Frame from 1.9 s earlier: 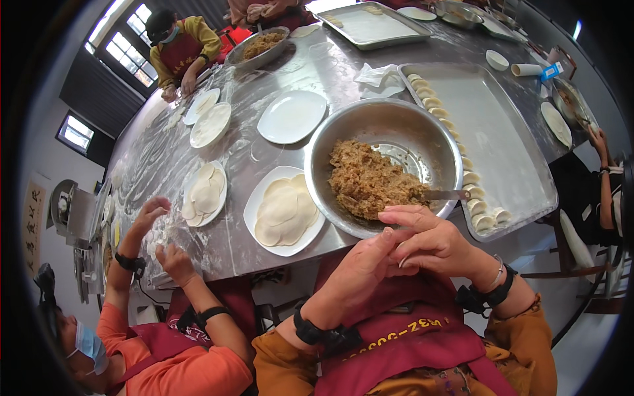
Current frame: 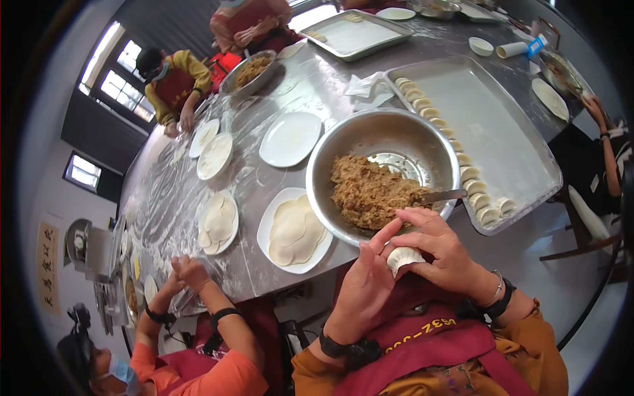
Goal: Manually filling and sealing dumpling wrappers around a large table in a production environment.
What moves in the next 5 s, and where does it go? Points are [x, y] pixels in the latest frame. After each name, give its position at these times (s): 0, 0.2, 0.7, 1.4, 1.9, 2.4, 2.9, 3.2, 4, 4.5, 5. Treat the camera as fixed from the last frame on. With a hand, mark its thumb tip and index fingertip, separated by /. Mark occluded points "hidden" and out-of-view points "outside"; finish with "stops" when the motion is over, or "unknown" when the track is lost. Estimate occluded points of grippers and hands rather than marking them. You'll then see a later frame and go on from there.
pleated white dumpling: [404, 259] [429, 247] [497, 188] [489, 195] [490, 197] [497, 197] stops
left hand: [360, 240]/[400, 222] [381, 232]/[411, 210] [303, 235]/[328, 217] [293, 241]/[315, 226] [279, 245]/[295, 230] [255, 251]/[263, 240] [255, 252]/[263, 239] [252, 255]/[259, 242] [254, 258]/[261, 248] stops
right hand: [407, 263]/[398, 242] [434, 246]/[429, 227] [497, 189]/[495, 184] [493, 197]/[489, 191] [494, 199]/[490, 191] [503, 201]/[499, 189] [498, 204]/[505, 206] [493, 205]/[502, 207] [497, 202]/[500, 207] stops

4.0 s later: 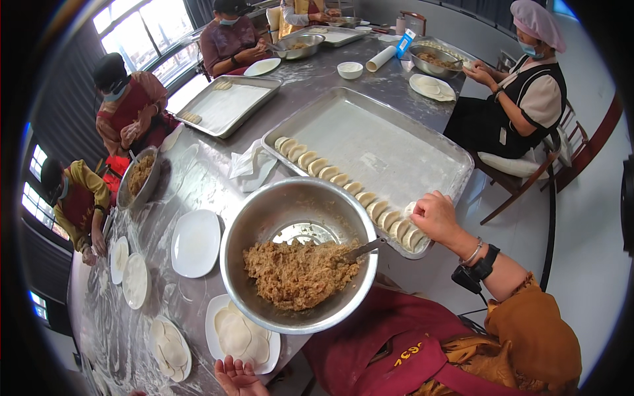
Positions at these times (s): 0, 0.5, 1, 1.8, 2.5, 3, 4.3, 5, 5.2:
left hand: [219, 374]/[219, 361] [220, 374]/[221, 360] [221, 375]/[221, 360] [223, 374]/[224, 359] [224, 373]/[227, 358] [227, 376]/[229, 359] [224, 356]/[214, 351] [230, 333]/[228, 334] [230, 333]/[229, 334]
right hand: [414, 216]/[420, 219] [419, 215]/[420, 217] [418, 215]/[421, 218] [415, 217]/[418, 220] [417, 215]/[419, 216] [417, 214]/[420, 216] [317, 278]/[323, 276] [327, 281]/[330, 279] [325, 275]/[324, 273]

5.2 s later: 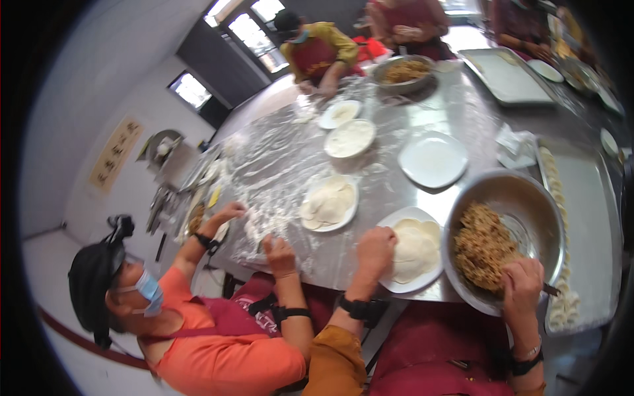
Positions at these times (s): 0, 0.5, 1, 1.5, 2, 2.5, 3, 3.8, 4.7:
round dumpling wrapper: [410, 247] [416, 244] [419, 242] [417, 245] [492, 283] [527, 246] [472, 262] [508, 306] [422, 268]
left hand: [395, 238]/[393, 239] [399, 237]/[398, 232] [407, 235]/[406, 226] [416, 235]/[418, 224] [491, 261]/[495, 245] [460, 255]/[479, 246] [467, 260]/[474, 243] [498, 290]/[517, 292] [427, 259]/[431, 246]
right hand: [507, 275]/[510, 274] [513, 276]/[517, 278] [511, 277]/[514, 277] [503, 278]/[510, 270] [504, 280]/[496, 263] [531, 252]/[524, 235] [569, 278]/[575, 270] [515, 314]/[530, 284] [562, 286]/[572, 265]

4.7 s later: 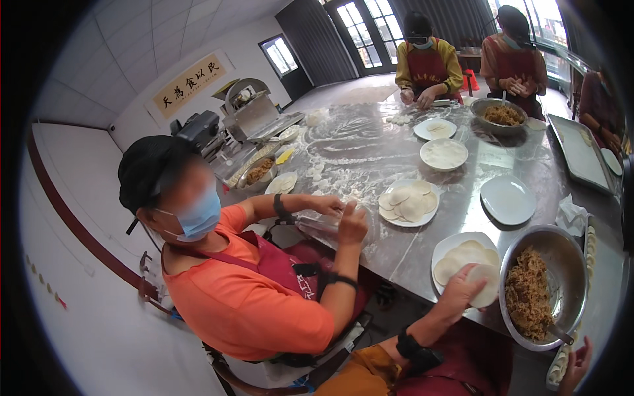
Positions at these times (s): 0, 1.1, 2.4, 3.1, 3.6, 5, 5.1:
round dumpling wrapper: [481, 285] [452, 280] [529, 298] [469, 271] [481, 283] [509, 306] [507, 302]
flat metal filling spatula: [560, 334] [566, 319] [535, 317] [569, 310] [553, 314] [529, 324] [533, 323]
left hand: [489, 279]/[492, 270] [448, 277]/[456, 267] [512, 278]/[531, 283] [450, 260]/[469, 255] [464, 273]/[478, 266] [493, 289]/[513, 290] [488, 286]/[508, 286]
right hand: [568, 352]/[581, 337] [571, 327]/[571, 322] [528, 356]/[533, 345] [569, 325]/[571, 319] [555, 323]/[555, 316] [556, 336]/[552, 328] [559, 336]/[556, 329]

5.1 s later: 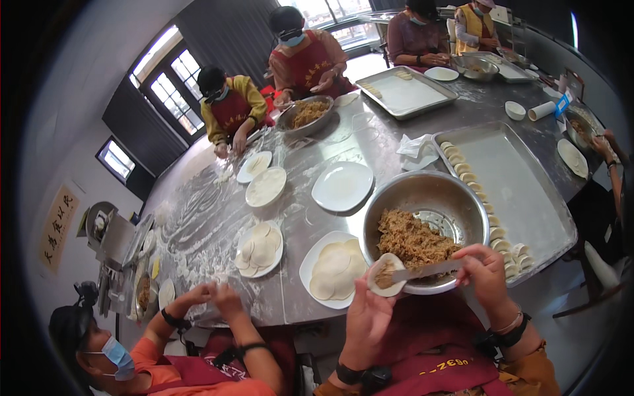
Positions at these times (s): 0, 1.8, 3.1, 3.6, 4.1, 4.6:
round dumpling wrapper: [386, 275] [421, 294] [434, 291] [437, 297] stops
flat metal filling spatula: [427, 270] [472, 252] stops
left hand: [353, 280]/[377, 262] [427, 299]/[423, 280] [437, 301]/[431, 280] [442, 305]/[441, 283] [444, 305]/[446, 287] [442, 302]/[442, 280]
right hand: [467, 255]/[458, 253] [437, 290]/[442, 284] [449, 292]/[454, 282] [452, 292]/[455, 284] [451, 298]/[456, 291] [451, 300]/[457, 294]

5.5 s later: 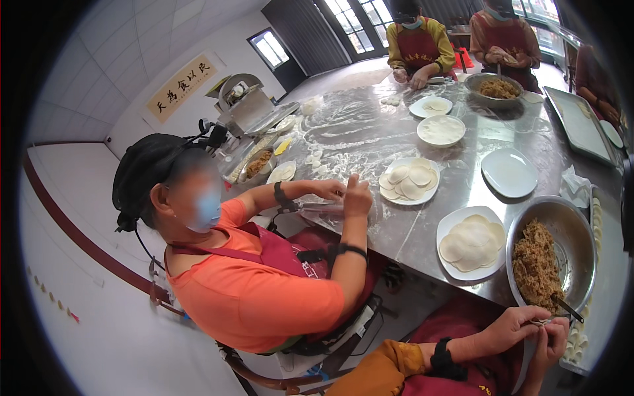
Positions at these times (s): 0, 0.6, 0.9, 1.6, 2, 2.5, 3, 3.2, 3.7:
round dumpling wrapper: [540, 323] [542, 314] [540, 321] [529, 328] [527, 328] [527, 334] hidden hidden hidden
left hand: [535, 329]/[547, 314] [535, 321]/[547, 296] [536, 329]/[548, 312] [522, 327]/[536, 309] [522, 328]/[536, 306] [522, 335]/[536, 306] [521, 343]/[536, 313] [522, 344]/[534, 323] [523, 341]/[530, 325]
right hand: [542, 330]/[546, 332] [545, 324]/[546, 326] [544, 326]/[546, 329] [534, 326]/[541, 323] [532, 324]/[539, 319] [532, 327]/[543, 314] [526, 339]/[530, 331] [526, 340]/[530, 334] [524, 340]/[526, 335]

